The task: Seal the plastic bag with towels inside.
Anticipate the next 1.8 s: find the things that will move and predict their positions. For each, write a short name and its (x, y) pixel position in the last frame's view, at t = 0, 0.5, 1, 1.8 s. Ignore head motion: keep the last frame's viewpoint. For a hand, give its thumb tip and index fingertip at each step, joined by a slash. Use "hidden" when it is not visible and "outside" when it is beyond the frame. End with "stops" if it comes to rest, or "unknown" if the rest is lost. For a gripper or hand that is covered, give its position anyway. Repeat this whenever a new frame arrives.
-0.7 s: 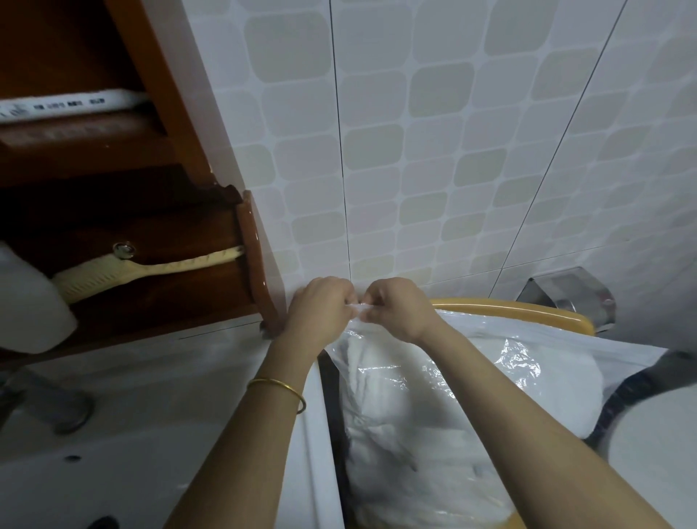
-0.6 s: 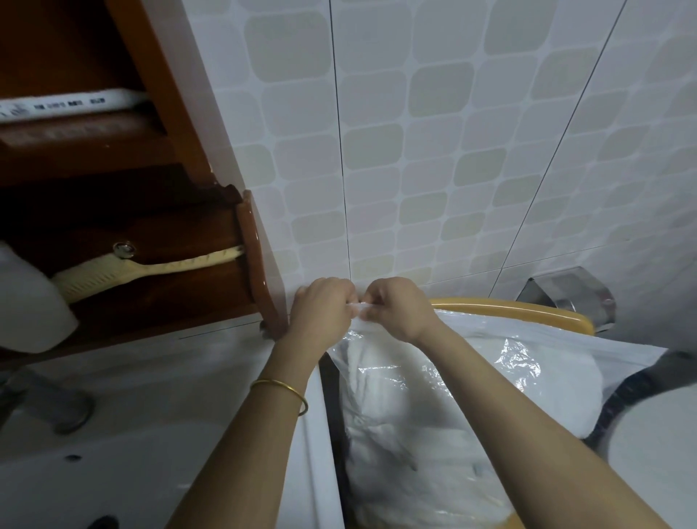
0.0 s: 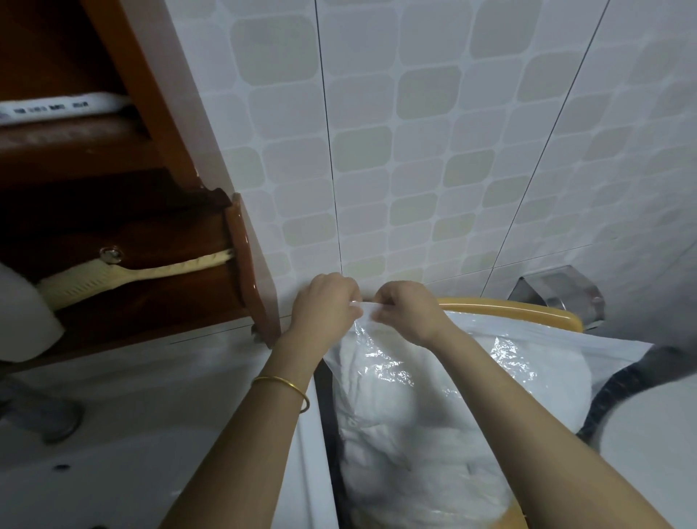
left hand: (355, 305)/(356, 299) (360, 303)/(364, 304) (378, 307)/(382, 303) (395, 305)/(394, 304)
right hand: (375, 311)/(379, 311) (373, 308)/(378, 310) (398, 312)/(402, 311) (413, 309)/(416, 310)

